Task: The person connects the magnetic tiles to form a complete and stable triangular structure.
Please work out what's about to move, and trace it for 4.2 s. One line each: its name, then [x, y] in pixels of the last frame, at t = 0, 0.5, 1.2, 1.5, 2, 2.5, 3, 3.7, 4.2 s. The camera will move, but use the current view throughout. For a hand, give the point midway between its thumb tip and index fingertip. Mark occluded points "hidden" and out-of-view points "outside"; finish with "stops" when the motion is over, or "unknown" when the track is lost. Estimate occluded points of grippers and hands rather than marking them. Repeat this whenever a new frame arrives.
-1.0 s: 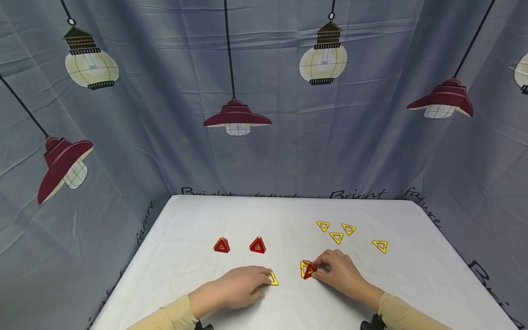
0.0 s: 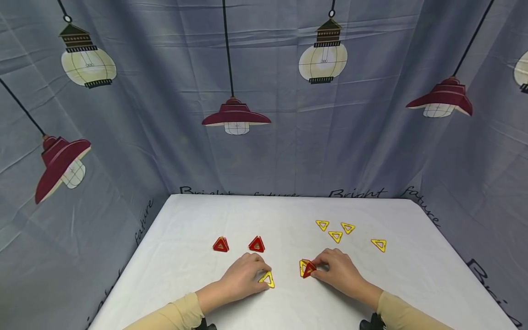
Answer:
yellow triangle magnetic tile: [268, 280] [269, 281] [267, 272] [268, 274] [272, 276] [270, 276] [275, 276] [286, 265] [290, 266]
left hand: [275, 281] [275, 281] [274, 273] [277, 280] [281, 284] [280, 283] [285, 284] [296, 270] [298, 270]

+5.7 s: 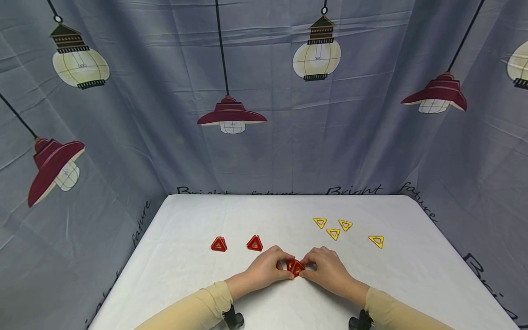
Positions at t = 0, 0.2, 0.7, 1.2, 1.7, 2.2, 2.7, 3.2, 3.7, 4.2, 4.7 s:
red and yellow magnetic tile pyramid: [295, 268] [295, 268] [296, 268] [296, 268] [296, 267] [293, 258] [289, 248] [288, 244] stops
left hand: [300, 270] [300, 269] [301, 269] [301, 269] [300, 268] [295, 261] [292, 251] [291, 245] [290, 245] [294, 246] [316, 258]
right hand: [306, 273] [306, 273] [305, 273] [305, 273] [305, 271] [303, 263] [300, 253] [298, 249] [298, 249] [308, 247] [335, 236]

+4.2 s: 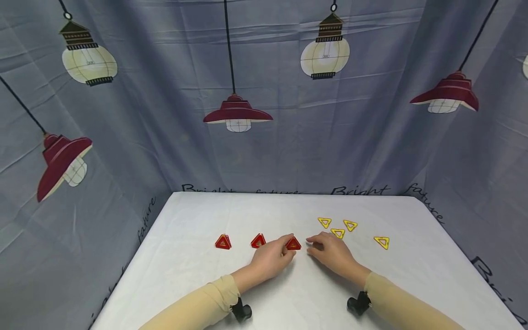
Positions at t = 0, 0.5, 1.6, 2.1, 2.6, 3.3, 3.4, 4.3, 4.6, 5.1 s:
yellow triangle magnetic tile: [338, 233] [338, 233] [338, 233] [338, 233] [339, 233] [339, 233] [339, 233] [338, 252] [330, 269] [307, 281]
left hand: [299, 245] [321, 258] [347, 262] [348, 253] [349, 249] [353, 248] [353, 248] [348, 271] [336, 287] [308, 299]
right hand: [312, 247] [340, 236] [383, 243] [384, 248] stops

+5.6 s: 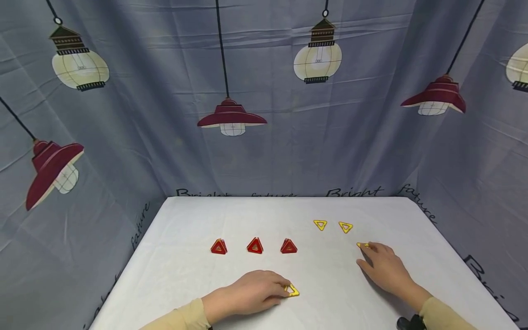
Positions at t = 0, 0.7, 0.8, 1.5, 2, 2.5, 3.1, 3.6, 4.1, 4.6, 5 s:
yellow triangle magnetic tile: [363, 246] [328, 268] [324, 271] [321, 279] [320, 278] [319, 280] [314, 281] [311, 281] [308, 283] [304, 284] [303, 283]
left hand: [290, 302] [295, 296] [296, 295] [296, 289] [300, 289] stops
right hand: [366, 256] [334, 272] [331, 276] [322, 282] [321, 281] [319, 282] [314, 285] [312, 286] [308, 287] [303, 288] [302, 288]

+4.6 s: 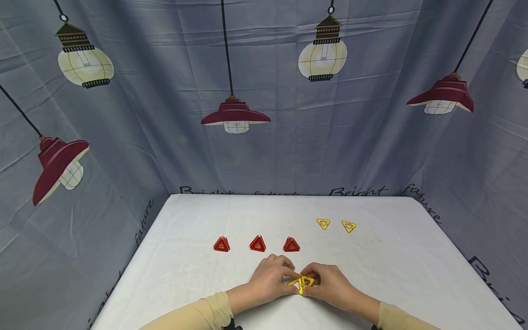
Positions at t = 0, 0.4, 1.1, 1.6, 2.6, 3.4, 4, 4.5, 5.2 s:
yellow triangle magnetic tile: [297, 285] [297, 285] [296, 284] [296, 284] [297, 284] [303, 284] [319, 283] [330, 279] [331, 280]
yellow triangle magnetic tile: [307, 282] [306, 281] [304, 281] [304, 281] [302, 282] [309, 283] [326, 282] [336, 279] [337, 279]
left hand: [304, 286] [304, 287] [304, 285] [303, 286] [303, 285] [310, 285] [327, 285] [337, 282] [336, 268]
right hand: [306, 286] [305, 286] [305, 286] [306, 287] [305, 286] [312, 286] [328, 285] [339, 281] [339, 281]

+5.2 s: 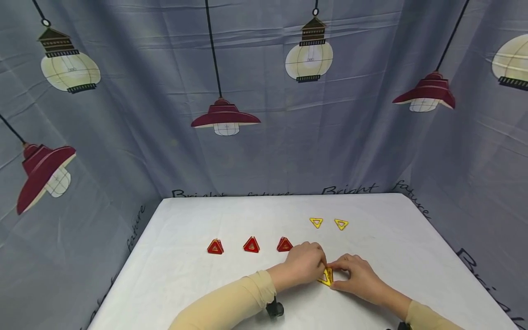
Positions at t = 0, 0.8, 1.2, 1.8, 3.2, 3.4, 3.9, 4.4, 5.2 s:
yellow triangle magnetic tile: [316, 222] [317, 220] [321, 229] [319, 248] [285, 274] [282, 275] stops
left hand: [329, 266] [326, 234] [326, 245] [320, 264] [284, 289] [280, 290] [281, 279] stops

